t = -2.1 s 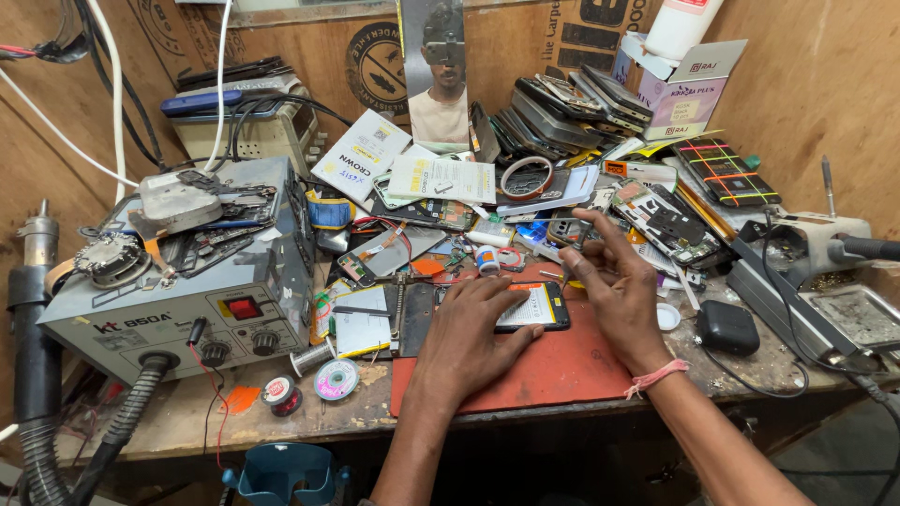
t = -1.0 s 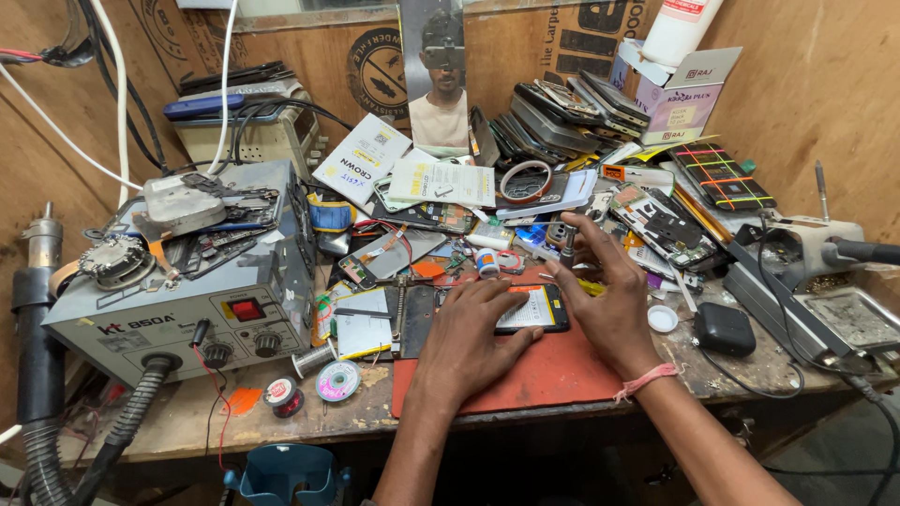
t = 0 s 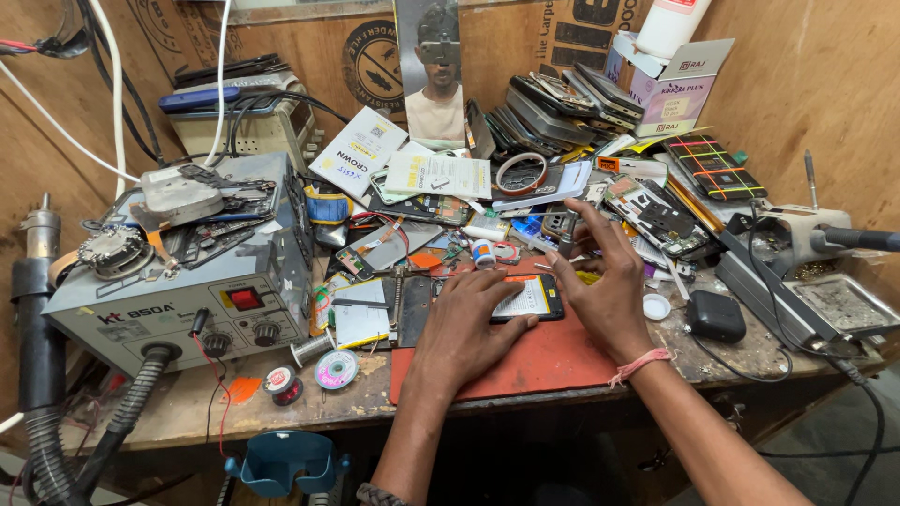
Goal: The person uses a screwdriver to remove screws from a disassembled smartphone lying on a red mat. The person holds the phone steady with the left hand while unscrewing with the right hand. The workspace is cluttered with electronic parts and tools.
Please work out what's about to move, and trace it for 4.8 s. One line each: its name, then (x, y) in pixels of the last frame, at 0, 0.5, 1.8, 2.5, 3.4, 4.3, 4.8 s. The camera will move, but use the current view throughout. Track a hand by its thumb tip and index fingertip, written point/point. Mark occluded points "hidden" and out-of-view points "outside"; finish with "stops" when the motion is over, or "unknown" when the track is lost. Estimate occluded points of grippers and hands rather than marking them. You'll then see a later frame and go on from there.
right hand: (551, 257)/(568, 200) (556, 256)/(572, 199) (551, 254)/(565, 207) (552, 255)/(568, 204) (570, 245)/(578, 200) (555, 254)/(574, 201) (558, 254)/(576, 202)

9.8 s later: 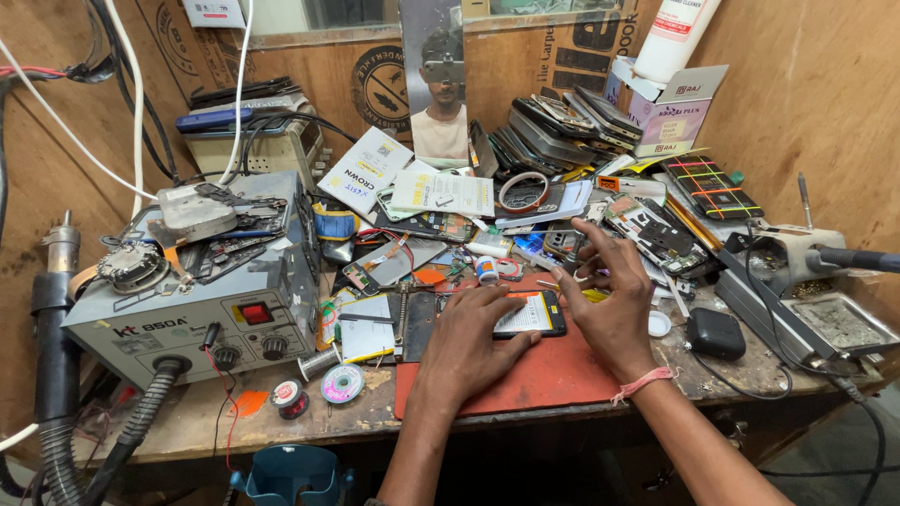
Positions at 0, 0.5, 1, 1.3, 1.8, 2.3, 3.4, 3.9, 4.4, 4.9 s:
right hand: (560, 274)/(573, 222) (564, 274)/(582, 221) (563, 270)/(580, 222) (576, 265)/(574, 220) (579, 272)/(580, 221) (569, 271)/(578, 219) stops

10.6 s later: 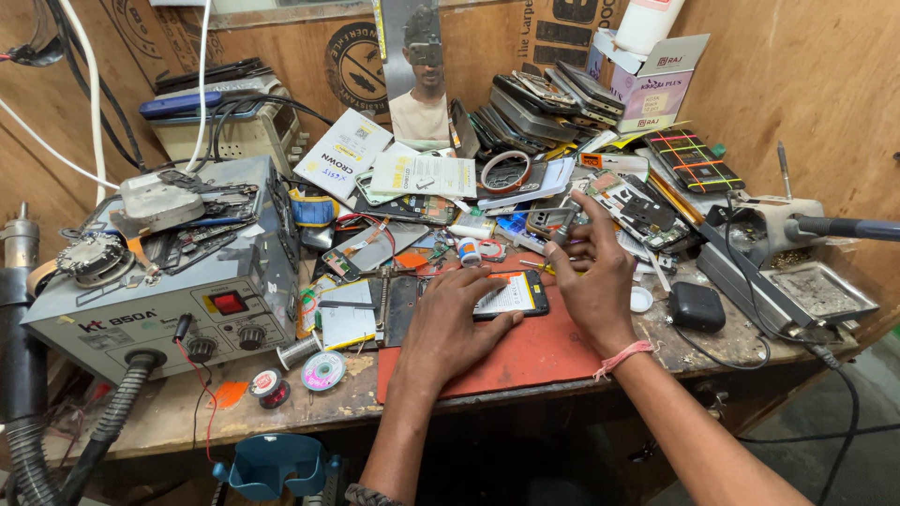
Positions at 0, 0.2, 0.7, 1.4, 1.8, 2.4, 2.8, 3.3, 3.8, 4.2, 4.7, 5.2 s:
slim metal precision screwdriver: (561, 233) (563, 237) (534, 255) (540, 252) (546, 248) (552, 244) (558, 239) (561, 244) (552, 245) (540, 242) stops
left hand: (518, 319)/(499, 284) (515, 316)/(497, 283) (496, 302)/(492, 295) (414, 281)/(399, 275) (400, 286)/(382, 283) (399, 273)/(384, 281) (459, 278)/(450, 269) (515, 324)/(492, 299) (514, 323)/(489, 293) (515, 322)/(487, 285) stops
right hand: (548, 249)/(572, 195) (551, 246)/(577, 200) (538, 257)/(555, 220) (540, 253)/(561, 220) (544, 251)/(564, 215) (547, 248)/(563, 212) (554, 242)/(573, 197) (554, 248)/(573, 199) (540, 255)/(557, 202) (524, 259)/(539, 199) (521, 262)/(534, 209) (530, 255)/(543, 205)

